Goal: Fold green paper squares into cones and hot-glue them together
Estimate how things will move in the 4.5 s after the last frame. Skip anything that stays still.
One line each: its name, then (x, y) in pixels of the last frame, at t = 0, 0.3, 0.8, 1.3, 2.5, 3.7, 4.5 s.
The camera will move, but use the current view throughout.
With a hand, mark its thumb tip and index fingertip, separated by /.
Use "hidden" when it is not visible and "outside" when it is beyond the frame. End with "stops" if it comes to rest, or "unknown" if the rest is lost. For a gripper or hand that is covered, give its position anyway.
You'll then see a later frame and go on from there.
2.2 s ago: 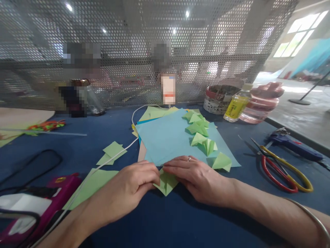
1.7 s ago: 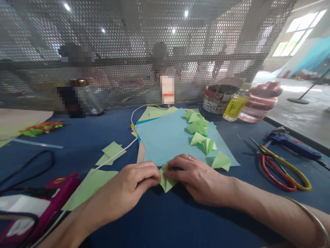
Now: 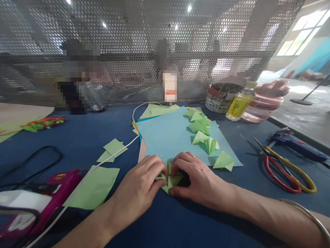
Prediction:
left hand: (164, 175)/(167, 179) (164, 177)/(168, 185) (154, 201)/(169, 192) (154, 204)/(171, 192) (166, 192)/(168, 199) (162, 182)/(170, 187) (157, 201)/(171, 204)
right hand: (172, 192)/(174, 177) (171, 192)/(172, 178) (171, 190)/(172, 179) (172, 188)/(172, 178) (189, 171)/(163, 169) (179, 178)/(180, 184) (180, 183)/(177, 189)

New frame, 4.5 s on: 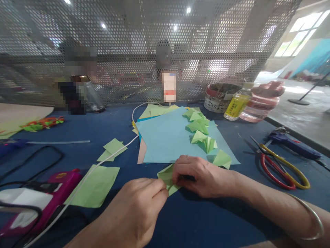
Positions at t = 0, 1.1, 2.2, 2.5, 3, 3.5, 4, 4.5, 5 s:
left hand: (157, 198)/(170, 201) (156, 201)/(177, 191) (158, 208)/(172, 196) (161, 204)/(169, 202) (159, 202)/(168, 207) (157, 197)/(170, 198) (153, 192)/(173, 188) (151, 198)/(173, 193) (151, 198)/(176, 188)
right hand: (179, 180)/(176, 187) (184, 179)/(180, 189) (172, 184)/(175, 179) (176, 180)/(174, 177) (182, 171)/(172, 177) (184, 168)/(176, 176) (179, 180)/(173, 184) (180, 178)/(175, 187) (181, 177)/(178, 187)

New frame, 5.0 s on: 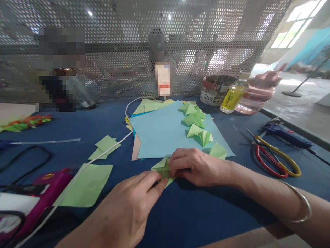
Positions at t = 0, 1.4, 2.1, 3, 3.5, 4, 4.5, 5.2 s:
folded green paper square: (163, 170) (163, 171) (166, 172) (165, 179) (163, 176) (163, 177) (163, 175) (165, 175)
left hand: (146, 194)/(171, 183) (152, 203)/(169, 187) (150, 204)/(164, 198) (148, 187)/(168, 185) (148, 186)/(165, 184) (149, 192)/(162, 198) (152, 195)/(168, 191) (157, 197)/(168, 194)
right hand: (176, 172)/(173, 182) (171, 175)/(171, 173) (177, 161)/(164, 166) (173, 181)/(169, 185) (174, 180)/(171, 186) (176, 179)/(169, 185) (175, 180)/(172, 187) (187, 183)/(176, 192)

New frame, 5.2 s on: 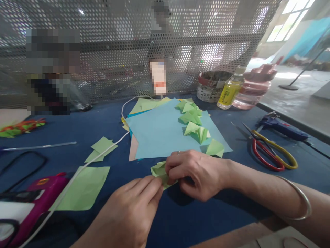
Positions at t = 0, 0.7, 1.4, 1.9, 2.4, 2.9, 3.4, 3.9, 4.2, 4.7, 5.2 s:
left hand: (153, 196)/(166, 193) (151, 198)/(167, 192) (154, 201)/(173, 183) (148, 195)/(171, 184) (147, 197)/(170, 184) (147, 198)/(173, 183) (148, 202)/(171, 188) (152, 199)/(173, 193) (151, 199)/(176, 184) (153, 202)/(176, 184) (154, 201)/(176, 185)
right hand: (184, 180)/(173, 190) (184, 177)/(175, 189) (180, 167)/(166, 171) (177, 174)/(172, 180) (180, 172)/(176, 182) (182, 171)/(178, 182) (181, 172)/(176, 180) (182, 172)/(179, 184) (184, 171)/(183, 184) (186, 172)/(184, 184) (186, 174)/(181, 184)

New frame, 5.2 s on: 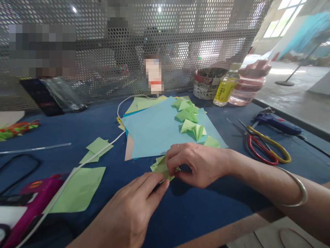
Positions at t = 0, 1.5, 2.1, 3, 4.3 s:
folded green paper square: (162, 169) (166, 171) (153, 165) (151, 154) (150, 160)
left hand: (150, 199)/(172, 182) (146, 184)/(167, 178) (149, 163)/(155, 160) (149, 157)/(157, 164) (150, 161)/(154, 154)
right hand: (181, 172)/(176, 182) (170, 158)/(159, 158) (163, 158)/(167, 158) (161, 156)/(162, 157) (161, 163)/(167, 167)

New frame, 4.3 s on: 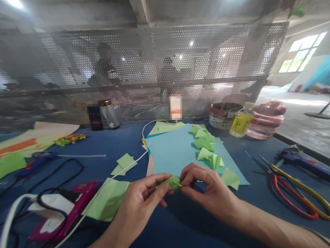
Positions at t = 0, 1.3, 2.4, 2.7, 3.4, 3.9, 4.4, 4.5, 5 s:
folded green paper square: (173, 183) (173, 183) (171, 183) (172, 184) (174, 186) (175, 190) (175, 188) (176, 188) (176, 184)
left hand: (175, 183)/(176, 178) (176, 182)/(174, 182) (168, 181)/(169, 180) (169, 182)/(170, 182) (172, 182)/(172, 186) (176, 190)/(176, 188) (174, 190)/(171, 202) (173, 189)/(169, 204) (170, 186)/(167, 202)
right hand: (182, 187)/(187, 193) (178, 185)/(185, 190) (179, 186)/(183, 186) (181, 185)/(186, 188) (184, 173)/(180, 180) (177, 191)/(185, 196) (179, 188)/(187, 193) (180, 186)/(187, 191) (182, 181)/(188, 187)

